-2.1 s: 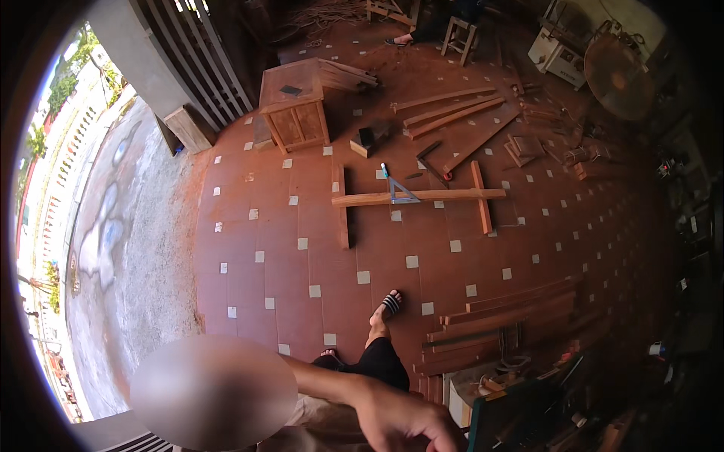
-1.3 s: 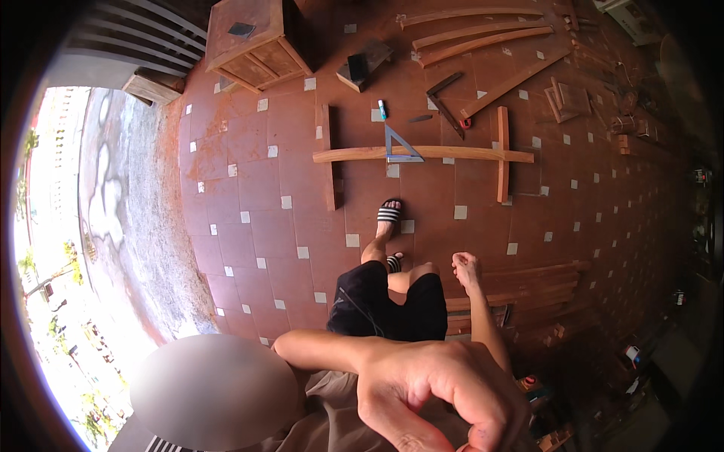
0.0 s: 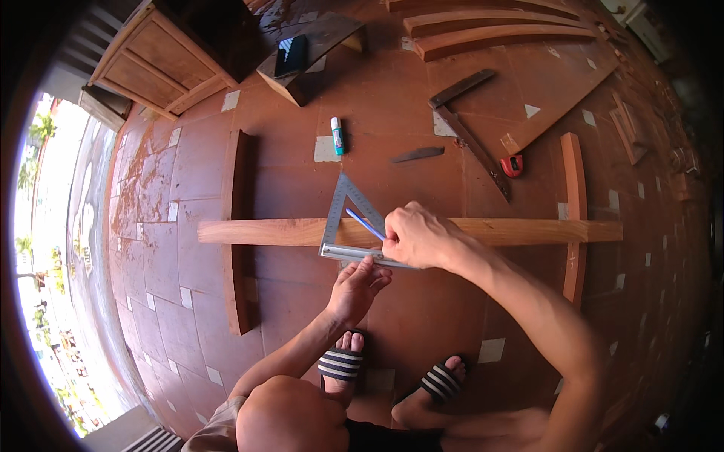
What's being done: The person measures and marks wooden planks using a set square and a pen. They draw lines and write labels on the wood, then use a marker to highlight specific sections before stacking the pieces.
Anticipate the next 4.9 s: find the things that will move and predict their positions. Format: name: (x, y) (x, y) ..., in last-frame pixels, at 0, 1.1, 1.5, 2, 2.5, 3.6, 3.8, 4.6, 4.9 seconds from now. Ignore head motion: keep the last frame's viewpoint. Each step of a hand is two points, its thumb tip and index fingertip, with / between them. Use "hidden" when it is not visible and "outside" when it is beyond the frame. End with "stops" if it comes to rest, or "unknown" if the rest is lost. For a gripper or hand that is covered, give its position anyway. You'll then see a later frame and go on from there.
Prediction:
metal triangular set square: (355, 234) (421, 215) (423, 216) (421, 216) (421, 217) (445, 214) (445, 214) (447, 219) (449, 219)
blue ballpoint pen: (368, 226) (541, 262) (542, 267) (490, 247) (468, 251) (495, 279) (500, 271) (477, 277) (459, 322)
left hand: (363, 259)/(374, 260) (394, 256)/(411, 240) (401, 257)/(415, 242) (401, 258)/(415, 243) (402, 259)/(416, 243) (421, 255)/(438, 240) (421, 255)/(438, 240) (427, 254)/(442, 240) (428, 252)/(444, 238)
right hand: (391, 241)/(402, 243) (545, 261)/(538, 284) (529, 262)/(524, 269) (475, 237)/(472, 235) (456, 243)/(454, 242) (485, 269)/(480, 269) (491, 259)/(485, 259) (469, 274)/(468, 272) (450, 317)/(451, 315)

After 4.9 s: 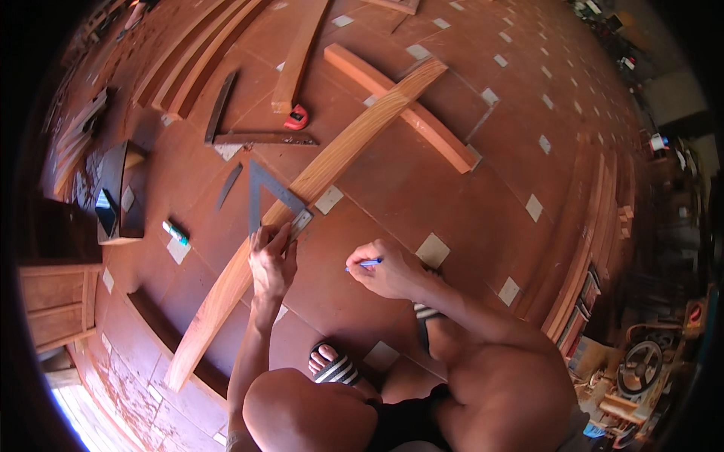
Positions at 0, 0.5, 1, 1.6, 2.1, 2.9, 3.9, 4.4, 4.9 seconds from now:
metal triangular set square: (273, 208) (268, 156) (331, 130) (337, 137) (341, 133) (340, 133) (354, 120) (352, 123) (307, 115)
blue ballpoint pen: (364, 264) (374, 227) (421, 113) (443, 104) (421, 111) (413, 134) (420, 110) (408, 117) (443, 111)
left hand: (292, 243)/(288, 223) (278, 195)/(278, 174) (348, 170)/(347, 148) (356, 176)/(356, 154) (357, 172)/(357, 150) (359, 170)/(357, 148) (370, 156)/(369, 137) (370, 160)/(368, 139) (320, 151)/(312, 134)
right hand: (352, 269)/(354, 266) (358, 230)/(358, 231) (407, 103)/(400, 110) (433, 93)/(425, 99) (407, 105)/(400, 108) (401, 134)/(399, 134) (408, 106)/(404, 109) (399, 117)/(398, 119) (428, 101)/(421, 104)

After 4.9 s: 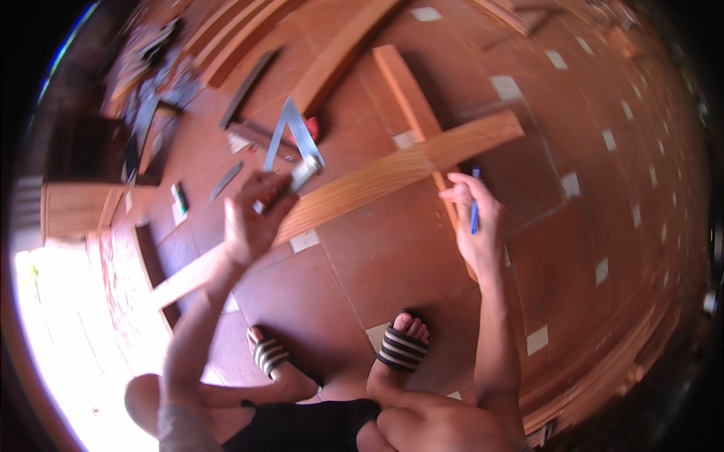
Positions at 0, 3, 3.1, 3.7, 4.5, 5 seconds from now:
metal triangular set square: (291, 151) (183, 242) (185, 241) (183, 219) (242, 222) (347, 290)
blue ballpoint pen: (475, 203) (307, 181) (306, 180) (297, 177) (377, 206) (397, 285)
long wooden plank with white writing: (327, 203) (323, 185) (323, 184) (295, 201) (330, 232) (330, 232)
left hand: (290, 201)/(288, 179) (146, 233)/(156, 232) (148, 232)/(157, 230) (144, 224)/(155, 214) (211, 208)/(218, 204) (315, 312)/(337, 302)
right hand: (457, 183)/(453, 178) (304, 205)/(318, 182) (302, 201)/(319, 179) (296, 216)/(288, 184) (338, 222)/(339, 202) (370, 277)/(369, 286)

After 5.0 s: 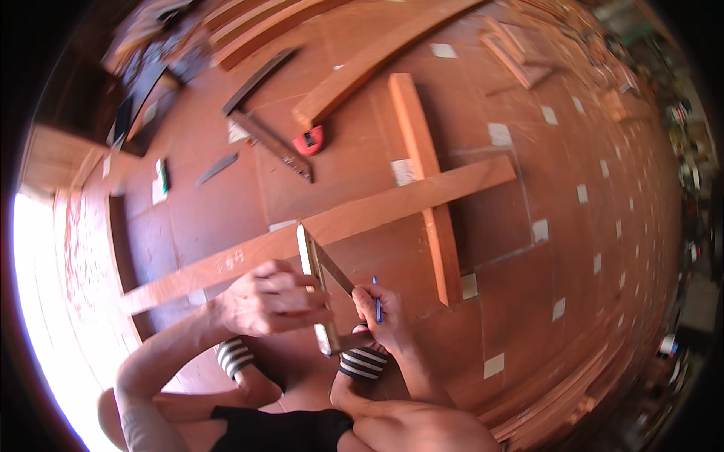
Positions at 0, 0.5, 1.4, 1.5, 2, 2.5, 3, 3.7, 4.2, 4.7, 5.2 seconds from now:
metal triangular set square: (333, 301) (332, 233) (325, 240) (326, 240) (345, 229) stops
blue ballpoint pen: (377, 301) (359, 271) (407, 275) (410, 274) (424, 233) (415, 227) (415, 228) (413, 234) (437, 244) (416, 239) (425, 249)
left hand: (303, 318)/(329, 311) (326, 212)/(330, 188) (325, 216)/(333, 196) (325, 215)/(334, 195) (343, 209)/(353, 189) (344, 211)/(354, 189) (345, 213)/(354, 190) (344, 211)/(347, 188) (352, 204)/(352, 183) stops
right hand: (353, 291)/(349, 299) (340, 257)/(342, 262) (413, 266)/(386, 248) (424, 268)/(397, 246) (408, 214)/(414, 210) (404, 210)/(407, 204) (401, 212)/(406, 206) (399, 218)/(402, 213) (421, 227)/(421, 224) (402, 223)/(404, 220) (415, 229)/(417, 223)

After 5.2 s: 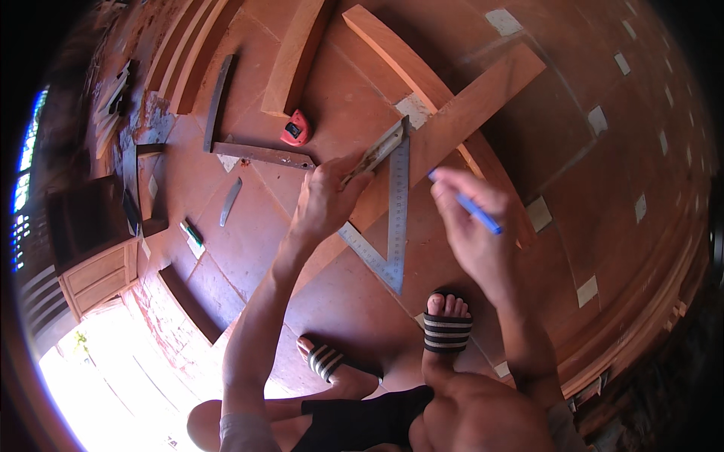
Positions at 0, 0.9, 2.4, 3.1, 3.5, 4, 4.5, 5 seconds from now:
metal triangular set square: (379, 207) (355, 233) (358, 229) stops
blue ballpoint pen: (467, 202) (572, 118) (431, 183) (436, 178) (450, 174) (502, 161) (499, 168) (460, 180)
left hand: (365, 175)/(357, 155) (402, 263)/(399, 239) (407, 255)/(407, 230) (405, 251)/(405, 228) (403, 255)/(405, 226) (395, 259)/(397, 229) stops
right hand: (446, 184)/(446, 173) (551, 91)/(556, 79) (401, 192)/(400, 184) (408, 187)/(408, 183) (419, 188)/(424, 183) (466, 167)/(468, 164) (462, 173)/(463, 172) (426, 190)/(426, 186)

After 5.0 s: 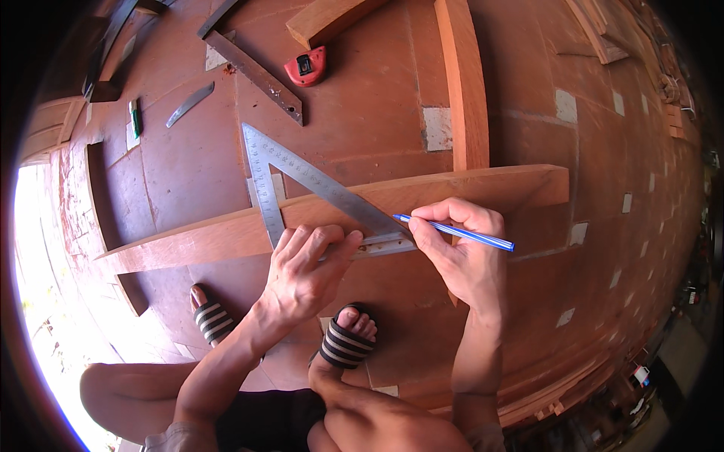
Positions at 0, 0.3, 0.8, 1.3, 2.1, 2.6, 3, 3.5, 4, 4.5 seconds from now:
metal triangular set square: (313, 208) (315, 207) (315, 207) (317, 203) (266, 216) (105, 250) (180, 239) stops
blue ballpoint pen: (454, 232) (446, 224) (449, 223) (463, 222) (500, 198) (227, 248) (211, 298) (231, 267) (218, 256) (227, 260)
left hand: (341, 262)/(357, 236) (342, 264)/(358, 237) (341, 261)/(358, 236) (341, 257)/(358, 234) (289, 264)/(302, 247) (131, 272)/(126, 262) (203, 275)/(203, 260) (203, 283)/(207, 262) (204, 281)/(206, 263) (207, 277)/(208, 264)
right hand: (414, 220)/(415, 216) (404, 215)/(407, 212) (410, 218)/(414, 216) (426, 221)/(430, 223) (452, 191)/(451, 188) (204, 248)/(226, 250) (197, 285)/(201, 281) (213, 253)/(218, 250) (201, 244)/(208, 240) (210, 248)/(215, 247)

